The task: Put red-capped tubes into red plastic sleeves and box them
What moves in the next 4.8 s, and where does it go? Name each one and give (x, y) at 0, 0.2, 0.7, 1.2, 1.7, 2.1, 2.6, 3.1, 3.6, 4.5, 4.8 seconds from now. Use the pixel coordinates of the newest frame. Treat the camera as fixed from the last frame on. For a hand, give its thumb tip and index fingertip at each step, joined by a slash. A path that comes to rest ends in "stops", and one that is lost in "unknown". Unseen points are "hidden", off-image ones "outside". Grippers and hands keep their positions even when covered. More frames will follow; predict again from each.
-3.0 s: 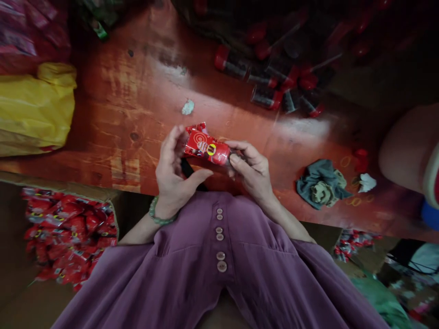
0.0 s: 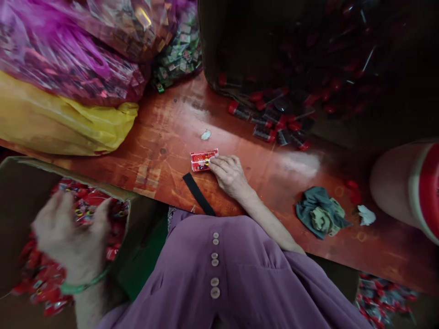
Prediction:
red-capped tube: hidden hidden hidden hidden (261, 163) (242, 164) (237, 177) (242, 182) (237, 180) (225, 168) (216, 164)
red plastic sleeve: hidden hidden (206, 154) (210, 154) (207, 155) (209, 156) (208, 161) (217, 171) (219, 177) (212, 157) (201, 152)
left hand: (117, 206)/(113, 191) (198, 178)/(199, 163) (207, 166)/(210, 165) (211, 165)/(212, 166) (204, 159)/(205, 160) (204, 162)/(207, 161) (211, 168)/(212, 169) (213, 175)/(216, 177) (216, 182)/(224, 174) (206, 171)/(204, 152) (211, 157)/(214, 158)
right hand: (213, 169)/(206, 166) (212, 171)/(206, 169) (269, 135)/(264, 131) (269, 123)/(272, 117) (258, 164)/(258, 153) (236, 166)/(234, 163) (236, 170)/(230, 164) (235, 174)/(225, 168) (229, 172)/(223, 172) (229, 161)/(222, 159) (221, 166)/(212, 154)

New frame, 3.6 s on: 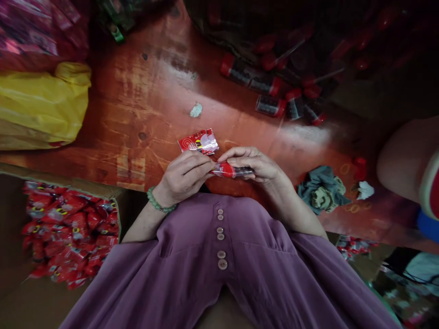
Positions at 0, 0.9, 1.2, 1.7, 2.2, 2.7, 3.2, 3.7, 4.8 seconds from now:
red-capped tube: (237, 171) (222, 158) (210, 155) (213, 155) (211, 153) (218, 154) (210, 149) (212, 151) (209, 163)
red plastic sleeve: (215, 168) (205, 146) (189, 141) (190, 137) (188, 134) (189, 135) (192, 129) (191, 133) (197, 151)
left hand: (212, 174)/(221, 166) (198, 169)/(193, 138) (203, 148)/(208, 146) (205, 149)/(207, 142) (211, 146)/(211, 139) (214, 144)/(216, 140) (206, 142)/(206, 138) (211, 144)/(213, 142) (207, 160)/(210, 160)
right hand: (228, 162)/(220, 161) (227, 150)/(218, 146) (217, 159)/(205, 141) (222, 162)/(216, 149) (219, 161)/(211, 146) (216, 163)/(209, 148) (218, 157)/(211, 140) (217, 158)/(211, 140) (212, 171)/(211, 159)

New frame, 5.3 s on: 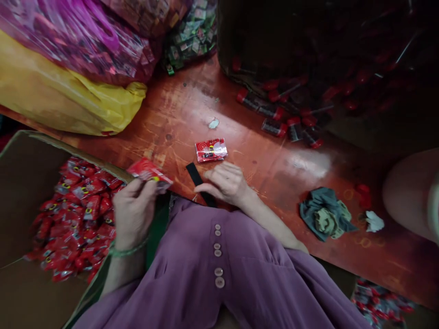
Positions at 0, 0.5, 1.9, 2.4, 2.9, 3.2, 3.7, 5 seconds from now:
red-capped tube: (294, 130) (294, 130) (269, 149) (241, 171) (238, 173) (238, 171) (233, 163) (225, 140)
red plastic sleeve: hidden hidden (216, 145) (215, 151) (221, 169) (224, 170) (224, 158) (201, 120)
left hand: (154, 181)/(155, 184) (173, 177)/(171, 154) (216, 155)/(217, 155) (216, 157)/(215, 158) (218, 169)/(221, 170) (220, 172)/(231, 164) (226, 170)/(229, 145) (219, 132)/(216, 131)
right hand: (197, 186)/(204, 178) (216, 160)/(210, 157) (264, 154)/(270, 138) (241, 161)/(232, 153) (234, 165)/(224, 166) (233, 163)/(227, 166) (234, 155)/(227, 155) (222, 149)/(219, 133)

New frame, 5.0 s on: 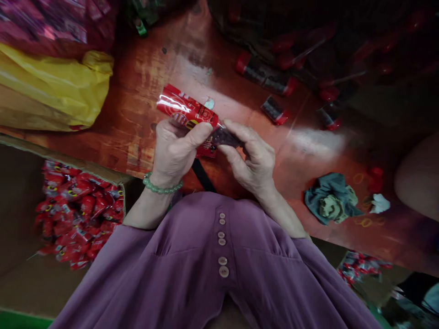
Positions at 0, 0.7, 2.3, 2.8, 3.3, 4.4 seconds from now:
red-capped tube: (223, 135) (221, 167) hidden hidden hidden hidden
red plastic sleeve: (187, 109) (191, 147) hidden hidden hidden hidden
red-capped tube: (274, 111) (274, 111) (274, 111) (274, 111) (274, 111) (284, 137)
red plastic sleeve: hidden hidden hidden hidden (207, 131) (212, 139)
stack of red plastic sleeves: (206, 149) (206, 149) (203, 141) (207, 137) (208, 134) (212, 136)
left hand: (213, 126)/(211, 122) (215, 163)/(212, 158) unknown
right hand: (219, 146)/(214, 124) (213, 175)/(215, 148) (216, 151)/(207, 146) (210, 153)/(204, 147) (212, 148)/(211, 152) (282, 150)/(267, 133)

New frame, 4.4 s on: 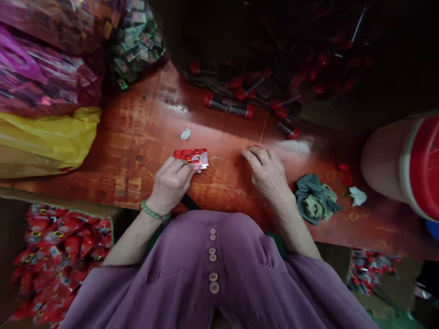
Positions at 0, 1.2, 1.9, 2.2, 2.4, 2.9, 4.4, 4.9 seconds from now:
red-capped tube: (254, 151) (234, 186) (219, 189) (216, 187) (215, 185) (202, 183) hidden hidden
red plastic sleeve: (192, 162) (199, 175) (200, 184) (208, 188) (201, 181) (174, 176) hidden hidden
left hand: (195, 168)/(194, 169) (200, 177)/(199, 177) (203, 190)/(207, 187) (206, 193)/(214, 188) (208, 196)/(208, 177) (190, 177)/(192, 176) (81, 237)/(16, 216) (184, 171)/(191, 166)
right hand: (255, 162)/(239, 150) (228, 176)/(221, 171) (212, 180)/(206, 180) (209, 184)/(206, 179) (212, 178)/(208, 177) (199, 190)/(193, 174) (205, 169)/(197, 165) (199, 168)/(194, 168)

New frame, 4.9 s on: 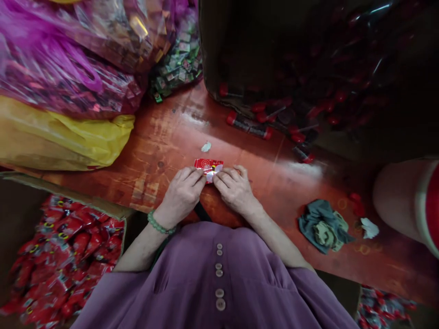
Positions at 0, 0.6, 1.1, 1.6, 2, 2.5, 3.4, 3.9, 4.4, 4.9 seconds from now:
red-capped tube: (238, 122) (238, 122) (233, 130) (244, 184) (244, 225) (238, 217) (245, 209) (234, 213) (230, 206) (229, 202)
red plastic sleeve: (208, 169) (206, 170) (204, 172) (199, 192) (215, 207) (219, 208) (216, 201) (215, 207) (215, 205) (220, 203)
left hand: (202, 183)/(209, 178) (198, 173)/(201, 173) (198, 176)/(203, 175) (204, 194)/(207, 194) (211, 210)/(217, 212) (212, 209)/(218, 212) (215, 204)/(213, 207) (211, 206)/(216, 206) (217, 208)/(221, 200) (219, 208)/(226, 201)
right hand: (217, 181)/(211, 180) (240, 138)/(239, 132) (229, 134)/(228, 121) (236, 192)/(235, 169) (246, 229)/(225, 199) (242, 218)/(220, 197) (250, 207)/(232, 198) (237, 211)/(219, 199) (227, 202)/(219, 199) (222, 202)/(217, 195)

